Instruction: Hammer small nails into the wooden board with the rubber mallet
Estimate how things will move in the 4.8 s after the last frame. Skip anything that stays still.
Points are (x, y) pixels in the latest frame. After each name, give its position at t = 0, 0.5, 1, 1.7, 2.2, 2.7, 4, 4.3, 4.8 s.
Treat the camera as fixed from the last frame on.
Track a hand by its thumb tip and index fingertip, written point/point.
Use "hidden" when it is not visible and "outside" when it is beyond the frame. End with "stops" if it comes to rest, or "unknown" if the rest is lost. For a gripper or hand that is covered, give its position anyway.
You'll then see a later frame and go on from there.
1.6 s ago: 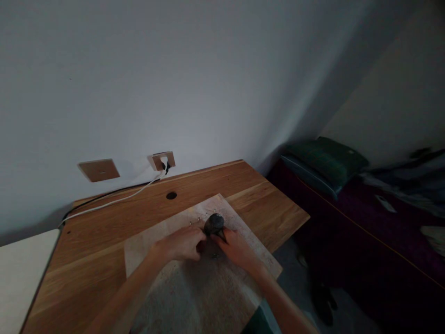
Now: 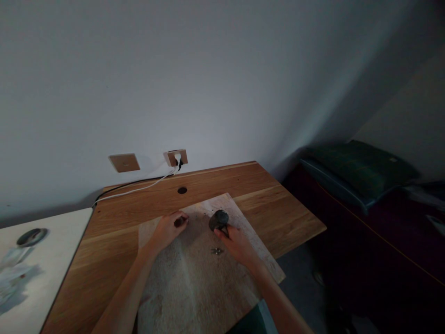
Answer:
black rubber mallet with pale handle: (220, 221) (219, 222) (214, 221) (198, 212) (196, 213) (198, 214) (215, 219) stops
left hand: (184, 223)/(188, 222) (188, 222)/(189, 220) (186, 222)/(191, 222) (184, 223)/(185, 221) (184, 228)/(188, 213) (184, 222)/(187, 219) (203, 254)/(213, 254) (176, 226)/(181, 225) (177, 225)/(181, 222)
right hand: (217, 230)/(219, 237) (217, 231)/(218, 235) (212, 231)/(215, 234) (195, 222)/(197, 223) (193, 222)/(195, 223) (196, 224)/(198, 225) (213, 229)/(215, 233) stops

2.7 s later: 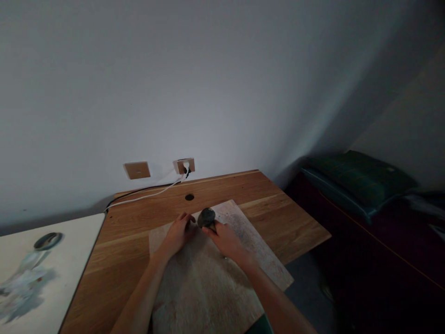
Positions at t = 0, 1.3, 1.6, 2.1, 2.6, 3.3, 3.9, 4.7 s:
black rubber mallet with pale handle: (207, 219) (223, 225) (222, 225) (222, 226) (222, 226) (205, 219) (194, 222) (195, 223)
left hand: (193, 228)/(195, 224) (213, 259)/(222, 260) (187, 231)/(191, 230) (186, 230)/(190, 228) (189, 231)/(192, 228) (184, 235)/(188, 221) (184, 233)/(189, 230) (185, 233)/(190, 231)
right hand: (206, 228)/(207, 230) (222, 234)/(223, 239) (221, 235)/(223, 239) (221, 235)/(222, 239) (221, 236)/(222, 239) (204, 229)/(205, 231) (194, 232)/(199, 234) (195, 233)/(199, 234)

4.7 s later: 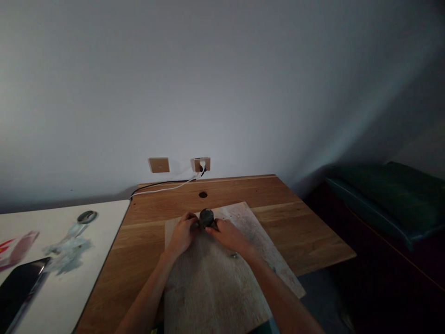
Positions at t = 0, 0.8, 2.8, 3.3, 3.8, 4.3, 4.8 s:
black rubber mallet with pale handle: (207, 219) (207, 219) hidden (206, 239) (226, 211) (241, 242) (241, 239)
left hand: (197, 227)/(201, 226) (198, 227)/(201, 226) (237, 268)/(242, 267) unknown

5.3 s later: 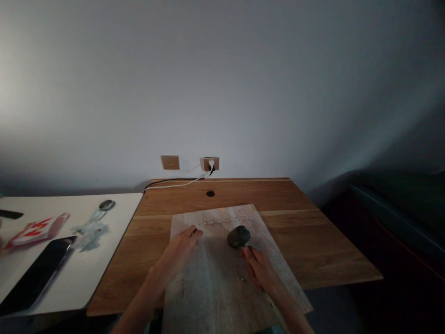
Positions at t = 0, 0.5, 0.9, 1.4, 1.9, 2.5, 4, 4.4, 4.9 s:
black rubber mallet with pale handle: (243, 241) (242, 241) (242, 241) (242, 243) (242, 242) (242, 242) (212, 220) (231, 232) (230, 231)
small metal nail: (242, 278) (242, 278) (242, 278) (242, 278) (242, 278) (242, 278) (242, 278) (213, 251) (186, 224)
left hand: (195, 240)/(204, 239) (196, 224)/(203, 223) (199, 225)/(203, 226) (198, 224)/(201, 221) (198, 224)/(199, 226) (198, 225)/(200, 228) (195, 225)/(198, 214) (244, 288)/(243, 287) (190, 225)/(193, 224)

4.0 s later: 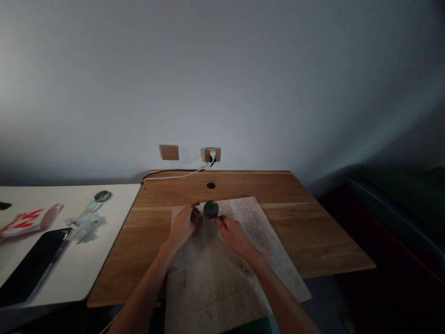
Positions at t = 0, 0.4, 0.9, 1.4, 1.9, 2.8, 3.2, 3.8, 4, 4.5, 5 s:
black rubber mallet with pale handle: (213, 212) (231, 224) (231, 223) (232, 224) (212, 215) (203, 216) (253, 247) (244, 246) stops
pale square wooden board: (227, 259) (227, 259) (227, 259) (227, 259) (227, 259) (227, 259) (227, 259) (227, 259) (225, 254) (267, 243) (304, 235)
small metal nail: (244, 270) (215, 243) (186, 216) hidden hidden hidden hidden hidden hidden hidden hidden
left hand: (196, 217)/(199, 207) (245, 278)/(244, 277) (191, 217)/(194, 216) (190, 218)/(192, 217) (189, 220)/(194, 211) (188, 222)/(193, 208) (191, 221)/(194, 210) (169, 263)/(164, 249) (175, 273)/(167, 259) (227, 256)/(222, 238) (269, 251)/(265, 235)
right hand: (218, 221)/(216, 228) (237, 232)/(233, 241) (236, 231)/(233, 241) (235, 231)/(234, 241) (216, 223)/(213, 232) (203, 223)/(203, 232) (249, 234)/(246, 240) (291, 285)/(289, 270) (287, 288)/(289, 265) (325, 279)/(333, 259) (349, 306)/(357, 290)

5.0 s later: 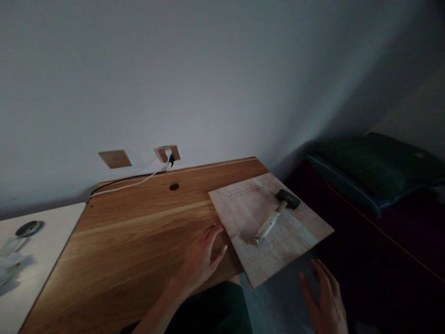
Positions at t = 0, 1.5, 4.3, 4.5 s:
left hand: (227, 248)/(225, 231) (97, 286)/(147, 258) (169, 307)/(179, 305) (173, 302)/(182, 287)
right hand: (302, 279)/(310, 260) (184, 278)/(183, 250) outside (243, 280)/(236, 268)

